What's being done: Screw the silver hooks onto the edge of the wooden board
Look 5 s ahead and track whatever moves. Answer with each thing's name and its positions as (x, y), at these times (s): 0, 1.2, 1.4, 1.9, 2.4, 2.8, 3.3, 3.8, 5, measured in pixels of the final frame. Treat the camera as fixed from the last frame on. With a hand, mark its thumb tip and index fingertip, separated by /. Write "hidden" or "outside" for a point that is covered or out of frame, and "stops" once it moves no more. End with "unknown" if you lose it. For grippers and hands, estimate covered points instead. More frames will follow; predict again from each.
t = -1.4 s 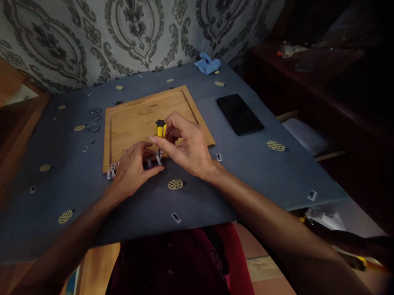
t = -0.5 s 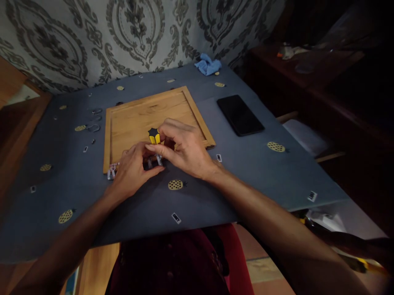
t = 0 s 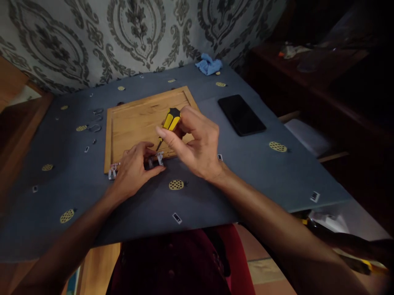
yellow and black screwdriver: (167, 128) (157, 136) (156, 139) (155, 140) (167, 127) (162, 133) (160, 134) (155, 139) (163, 135)
right hand: (153, 129)/(173, 141) (148, 138)/(163, 146) (148, 141)/(162, 149) (144, 143)/(158, 145) (157, 126)/(174, 139) (151, 134)/(169, 142) (150, 135)/(165, 142) (145, 141)/(162, 147) (159, 135)/(157, 136)

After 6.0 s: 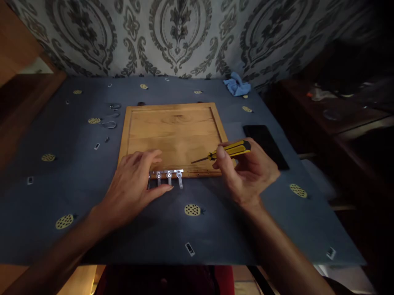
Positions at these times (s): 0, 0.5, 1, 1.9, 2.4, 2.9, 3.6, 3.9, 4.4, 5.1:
left hand: (168, 183)/(164, 156) (170, 191)/(167, 161) (171, 188)/(171, 165) (160, 191)/(155, 158) (161, 188)/(161, 161) (162, 188)/(163, 164) (83, 134)/(84, 124) (97, 137)/(100, 136) (104, 142)/(105, 142) (99, 131)/(101, 126)
right hand: (217, 147)/(218, 155) (216, 154)/(214, 156) (220, 152)/(219, 156) (224, 149)/(224, 158) (224, 149)/(225, 158) (224, 149)/(225, 158) (226, 146)/(228, 155) (220, 148)/(222, 153) stops

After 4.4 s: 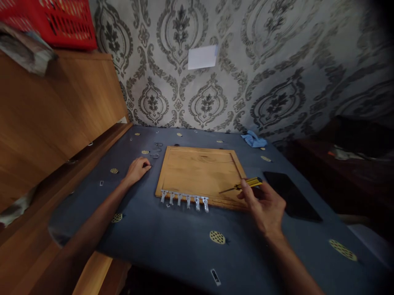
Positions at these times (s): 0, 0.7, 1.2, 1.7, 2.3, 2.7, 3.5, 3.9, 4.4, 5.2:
yellow and black screwdriver: (241, 186) (240, 187) (241, 186) (260, 186) (258, 184) (274, 184) (250, 192) (249, 194) (251, 195) (248, 193)
left hand: (149, 166)/(149, 167) (147, 159)/(149, 156) (151, 156)/(153, 155) (151, 162)/(150, 163) (161, 170)/(160, 170) (153, 169)/(152, 169) (166, 171)/(166, 167) (263, 260)/(277, 264) (239, 250)/(245, 257) (153, 175)/(151, 175)
right hand: (239, 181)/(240, 186) (240, 180)/(242, 188) (240, 181)/(242, 188) (263, 176)/(262, 186) (265, 175)/(266, 180) (289, 177)/(289, 180) (253, 191)/(262, 196) (258, 193)/(261, 198) stops

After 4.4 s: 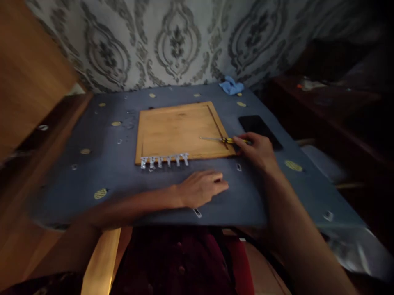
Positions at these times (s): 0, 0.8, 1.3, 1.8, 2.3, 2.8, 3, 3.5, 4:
yellow and black screwdriver: (227, 140) (225, 139) (220, 140) (216, 140) (220, 141) stops
silver hook: (128, 126) (128, 126) (127, 127) (144, 129) (189, 157) (195, 159) stops
left hand: (216, 186)/(221, 190) (129, 145)/(128, 146) (122, 129)/(123, 127) (139, 127)/(140, 129) (188, 150)/(189, 154) (188, 163)/(193, 147) (192, 168)/(197, 147) (193, 166)/(195, 146) (193, 165)/(194, 147)
right hand: (231, 137)/(233, 141) (231, 137)/(233, 140) (221, 137)/(227, 140) (225, 132)/(231, 136) (193, 167)/(191, 169) (194, 163)/(195, 169) (193, 162)/(194, 168) stops

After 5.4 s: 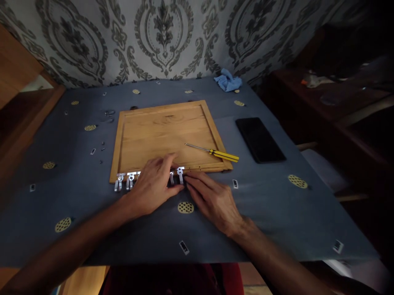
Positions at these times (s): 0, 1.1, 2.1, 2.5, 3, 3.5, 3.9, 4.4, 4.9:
left hand: (178, 184)/(178, 157) (179, 184)/(179, 164) (178, 184)/(178, 165) (178, 183)/(178, 165) (178, 183)/(179, 166) (179, 184)/(178, 158) (178, 183)/(180, 159) stops

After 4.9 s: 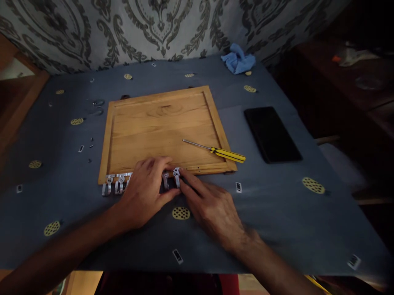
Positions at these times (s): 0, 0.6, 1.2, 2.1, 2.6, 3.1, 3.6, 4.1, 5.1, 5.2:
small screw: (92, 139) (92, 139) (92, 139) (92, 139) (94, 142) (86, 116) (180, 162) (173, 168) stops
left hand: (174, 186)/(175, 163) (172, 185)/(173, 163) (174, 186)/(173, 165) (180, 189)/(175, 168) (178, 190)/(174, 171) (178, 189)/(170, 167) (176, 187)/(170, 167) (176, 186)/(170, 168) stops
right hand: (190, 190)/(176, 181) (192, 192)/(178, 183) (191, 190)/(177, 180) (106, 146)/(104, 150) (95, 142)/(98, 143) (88, 119)/(82, 120) (176, 167)/(180, 157) (172, 172)/(173, 162) (167, 171)/(169, 161) (167, 171)/(170, 161)

